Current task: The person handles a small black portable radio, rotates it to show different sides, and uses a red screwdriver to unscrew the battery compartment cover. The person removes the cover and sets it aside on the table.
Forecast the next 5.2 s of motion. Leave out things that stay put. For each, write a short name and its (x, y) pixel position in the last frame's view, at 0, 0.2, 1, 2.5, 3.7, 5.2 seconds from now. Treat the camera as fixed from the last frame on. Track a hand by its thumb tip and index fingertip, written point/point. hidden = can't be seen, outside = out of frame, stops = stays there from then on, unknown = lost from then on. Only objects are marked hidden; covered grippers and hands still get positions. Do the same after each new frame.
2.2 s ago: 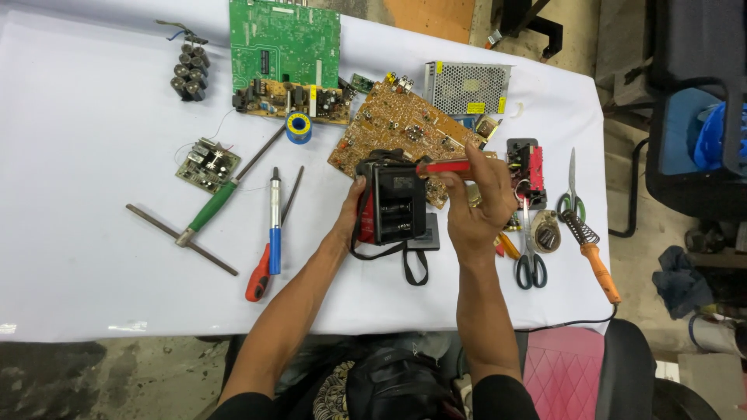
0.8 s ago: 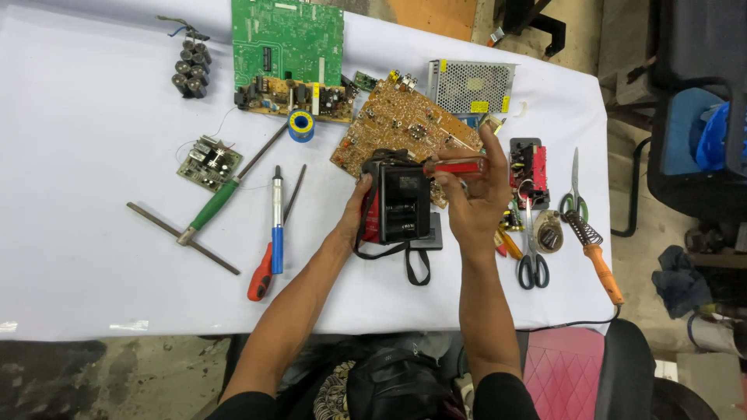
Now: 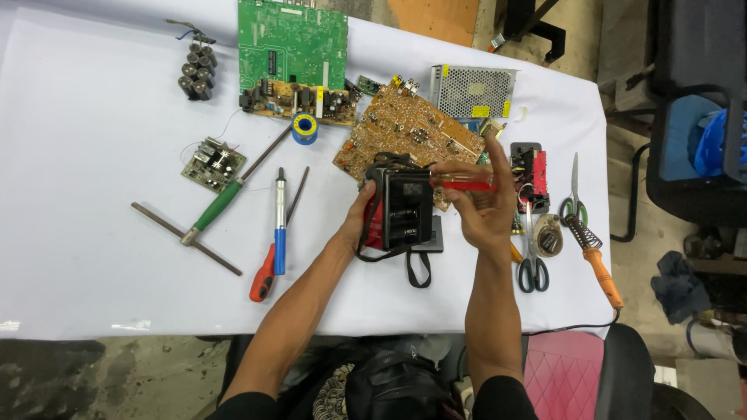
screwdriver with red and clear handle: (446, 181) (448, 175) (501, 172) (445, 198) (433, 189) (435, 186)
right hand: (443, 186)/(488, 134) (439, 183)/(492, 135) (479, 173)/(516, 142) (441, 196)/(520, 177) (456, 198)/(473, 171) (446, 191)/(486, 163)

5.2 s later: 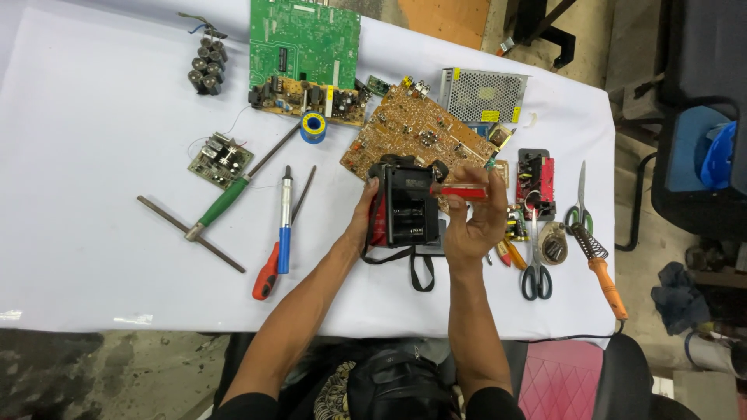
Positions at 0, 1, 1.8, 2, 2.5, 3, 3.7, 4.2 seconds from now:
screwdriver with red and clear handle: (444, 190) (443, 195) (442, 194) (439, 203) (413, 229) (409, 230) (479, 266) (446, 267)
left hand: (383, 174)/(399, 173) (386, 173)/(388, 168) (379, 174)/(390, 171) (372, 179)/(394, 178) (361, 185)/(407, 188) (360, 185)/(404, 183) (370, 183)/(405, 178) (363, 183)/(401, 179)
right hand: (454, 196)/(496, 169) (480, 209)/(491, 181) (476, 213)/(493, 175) (467, 221)/(488, 190) (428, 263)/(432, 252) (417, 263)/(418, 252) (506, 295)/(556, 276) (465, 286)/(501, 268)

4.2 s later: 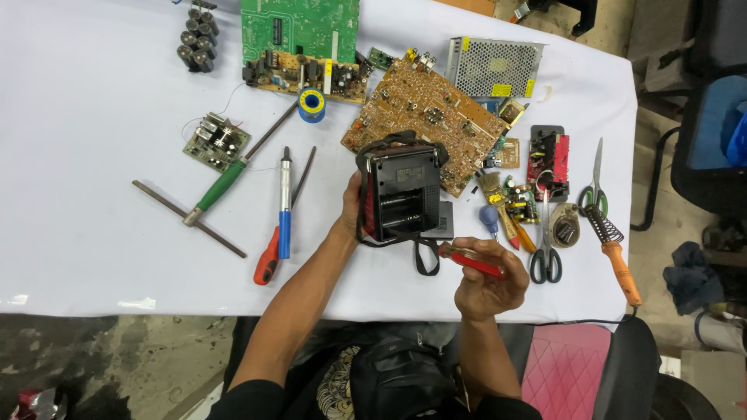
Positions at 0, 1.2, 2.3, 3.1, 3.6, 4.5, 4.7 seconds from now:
screwdriver with red and clear handle: (452, 252) (431, 245) (427, 248) (435, 245) stops
right hand: (471, 272)/(510, 254) (439, 273)/(452, 259) (442, 283)/(449, 262) (444, 277)/(460, 251) (453, 277)/(460, 262) (450, 272)/(467, 252) (440, 270)/(460, 250)

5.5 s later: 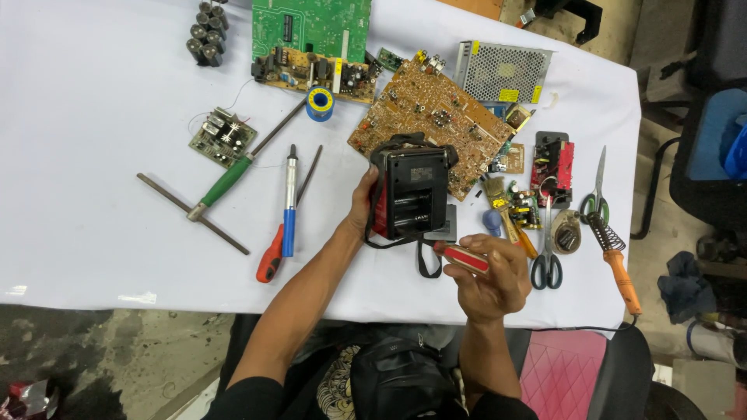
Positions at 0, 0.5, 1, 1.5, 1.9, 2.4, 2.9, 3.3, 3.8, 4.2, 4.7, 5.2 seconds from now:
screwdriver with red and clear handle: (447, 251) (519, 241) (490, 225) (489, 227) (541, 215) (548, 210) (541, 217) (528, 214) (531, 215) (509, 192) (507, 188) (508, 184)
left hand: (379, 162)/(409, 161) (382, 162)/(403, 161) (371, 147)/(413, 153) (384, 162)/(406, 161) (376, 162)/(420, 163) (379, 164)/(423, 166) (337, 170)/(372, 171) (329, 171)/(361, 172) (384, 175)/(410, 175) (387, 173)/(411, 173) (390, 170)/(410, 170) (393, 166)/(415, 167)
right hand: (446, 271)/(491, 254) (540, 261)/(602, 257) (496, 237)/(554, 236) (494, 243)/(552, 248) (586, 232)/(626, 229) (583, 229)/(631, 230) (574, 237)/(620, 239) (551, 232)/(611, 237) (552, 234)/(609, 236) (517, 203)/(569, 197) (530, 203)/(565, 185) (538, 199)/(575, 175)

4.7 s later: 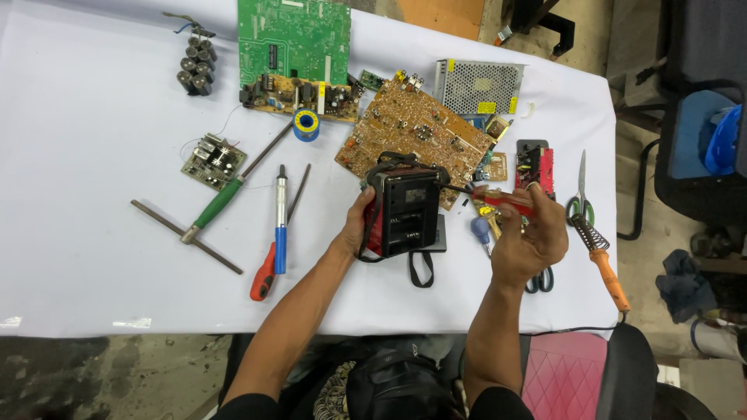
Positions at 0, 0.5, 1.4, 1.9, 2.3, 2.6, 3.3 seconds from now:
screwdriver with red and clear handle: (486, 194) (486, 190) (484, 188) (486, 187) (489, 188) (487, 185) (492, 225)
right hand: (508, 206)/(539, 187) (516, 202)/(547, 177) (505, 202)/(551, 174) (488, 194)/(559, 174) (485, 190)/(559, 173) (478, 188)/(565, 177) (499, 225)/(576, 226)

